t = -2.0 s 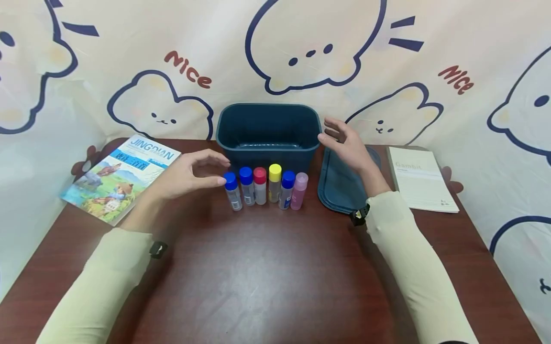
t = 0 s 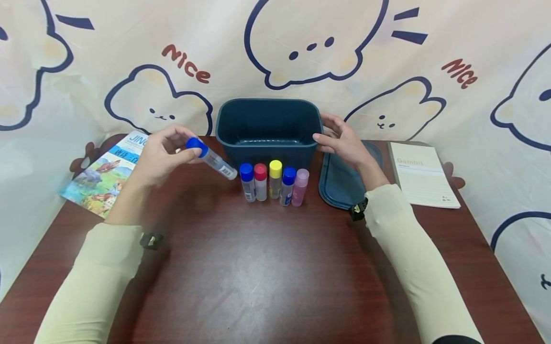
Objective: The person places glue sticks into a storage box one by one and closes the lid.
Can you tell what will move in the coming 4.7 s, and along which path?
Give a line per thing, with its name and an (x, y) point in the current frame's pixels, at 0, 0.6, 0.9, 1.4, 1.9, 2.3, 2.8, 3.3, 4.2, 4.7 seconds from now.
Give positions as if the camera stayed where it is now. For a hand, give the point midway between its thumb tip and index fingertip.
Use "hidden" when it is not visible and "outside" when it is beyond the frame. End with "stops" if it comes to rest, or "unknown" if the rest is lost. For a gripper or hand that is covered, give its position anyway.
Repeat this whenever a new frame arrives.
blue-capped clear glue stick: (212, 159) (205, 141) (207, 130) (223, 124) (234, 120) (243, 126) (253, 124) (259, 124) stops
left hand: (194, 143) (176, 123) (176, 116) (199, 112) (217, 109) (231, 110) (248, 110) (255, 111) (258, 115) (255, 109)

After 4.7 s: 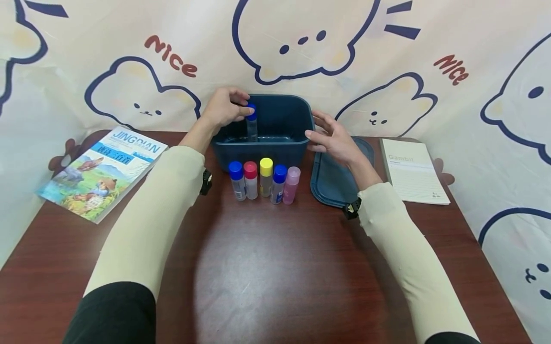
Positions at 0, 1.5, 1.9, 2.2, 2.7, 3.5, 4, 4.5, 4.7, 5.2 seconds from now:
blue-capped clear glue stick: (238, 181) (238, 181) (238, 181) (238, 181) (238, 182) (235, 180) (222, 166) (218, 151) (216, 139) (212, 116)
left hand: (245, 105) (233, 126) (227, 143) (227, 155) (231, 167) (229, 168) (212, 150) (203, 131) (196, 119) (181, 97)

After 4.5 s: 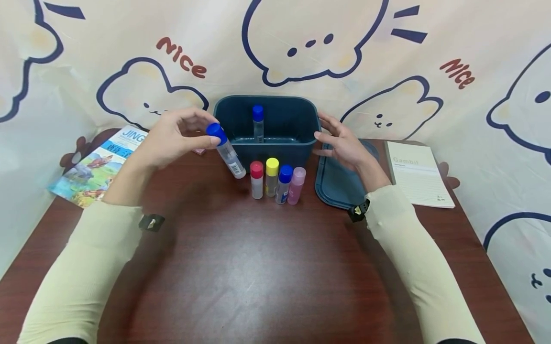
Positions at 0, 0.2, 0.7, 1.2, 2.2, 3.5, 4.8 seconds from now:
blue-capped clear glue stick: (226, 151) (225, 139) (221, 116) (240, 114) (271, 121) (282, 125) (283, 125)
left hand: (212, 131) (206, 119) (191, 98) (225, 97) (267, 106) (281, 112) (270, 116)

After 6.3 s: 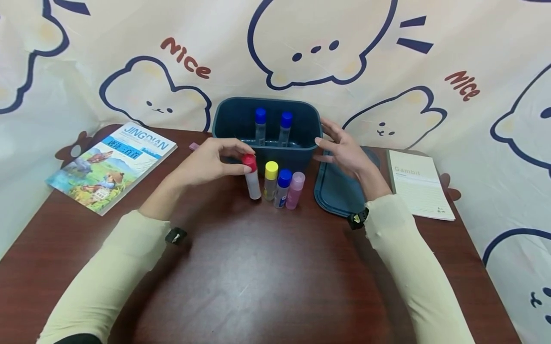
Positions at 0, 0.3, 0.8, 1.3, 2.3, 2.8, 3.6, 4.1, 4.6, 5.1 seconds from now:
red-capped glue stick: (251, 177) (248, 168) (242, 148) (235, 124) (246, 121) (253, 124) (257, 132) stops
left hand: (246, 162) (240, 148) (225, 125) (208, 100) (235, 101) (246, 110) (252, 124) (253, 123) (252, 107) (263, 140)

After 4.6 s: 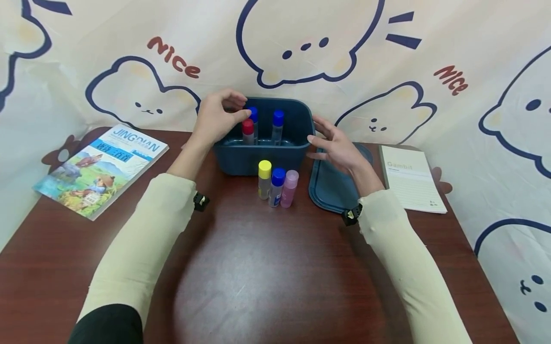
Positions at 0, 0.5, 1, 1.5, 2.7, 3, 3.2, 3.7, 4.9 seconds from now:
yellow-capped glue stick: (264, 180) (264, 180) (264, 180) (264, 180) (252, 144) (251, 119) (253, 119) (264, 125) (270, 133)
left hand: (243, 106) (255, 139) (262, 163) (265, 169) (242, 119) (233, 97) (239, 100) (262, 112) (270, 127)

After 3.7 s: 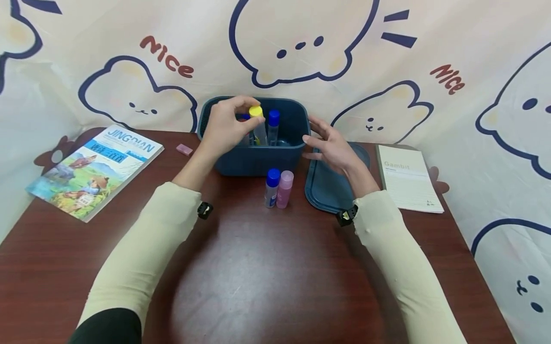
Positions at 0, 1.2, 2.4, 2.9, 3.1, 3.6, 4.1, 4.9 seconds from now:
pink glue stick: (284, 189) (284, 189) (284, 189) (284, 189) (284, 189) (284, 189) (283, 190) (293, 176)
left hand: (256, 111) (265, 127) (199, 108) (199, 111) (199, 113) stops
right hand: (300, 125) (299, 125) (307, 135) (294, 158) (289, 163) (281, 174) (279, 177) (293, 158)

